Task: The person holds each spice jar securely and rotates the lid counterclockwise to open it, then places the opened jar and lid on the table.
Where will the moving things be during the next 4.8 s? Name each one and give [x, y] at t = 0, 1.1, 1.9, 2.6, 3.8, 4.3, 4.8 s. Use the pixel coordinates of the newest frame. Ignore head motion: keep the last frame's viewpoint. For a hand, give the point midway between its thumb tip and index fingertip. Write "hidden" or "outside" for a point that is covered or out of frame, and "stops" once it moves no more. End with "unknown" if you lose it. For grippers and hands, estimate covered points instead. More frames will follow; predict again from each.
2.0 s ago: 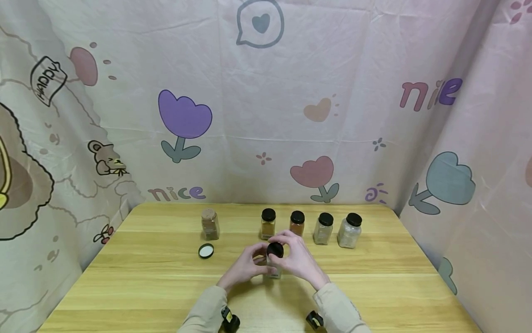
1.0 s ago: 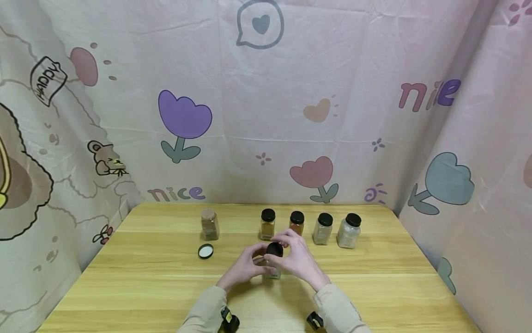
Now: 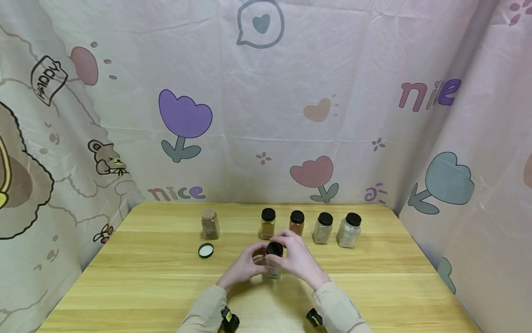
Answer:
glass jar of pale grey spice: [274, 265] [257, 252] [243, 234] [240, 226] stops
black lid with white liner: [275, 248] [273, 240] [261, 252] [252, 253] [242, 248] [238, 247] [238, 249]
left hand: [271, 262] [253, 251] [237, 231] [232, 223] [218, 227] stops
right hand: [262, 252] [264, 237] [255, 250] [245, 253] [234, 247] [232, 248] [238, 248]

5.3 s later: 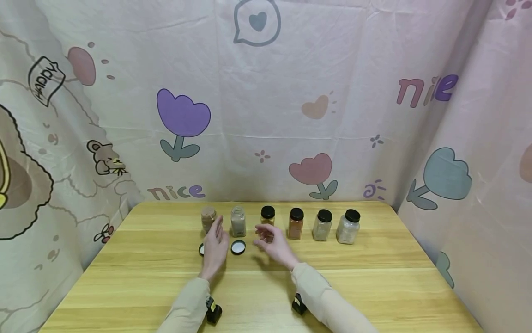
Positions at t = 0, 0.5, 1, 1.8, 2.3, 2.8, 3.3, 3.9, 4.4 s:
black-capped jar of yellow-brown spice: [268, 220] [268, 220] [268, 220] [267, 223] [270, 233] [273, 247] [277, 257] stops
left hand: [216, 225] [237, 225] [255, 222] [261, 219] [267, 233] [271, 247] [275, 259] [276, 262] [277, 263]
right hand: [249, 237] [265, 233] [284, 235] [292, 236] [287, 237] [279, 239] [272, 246] [269, 251] [271, 250]

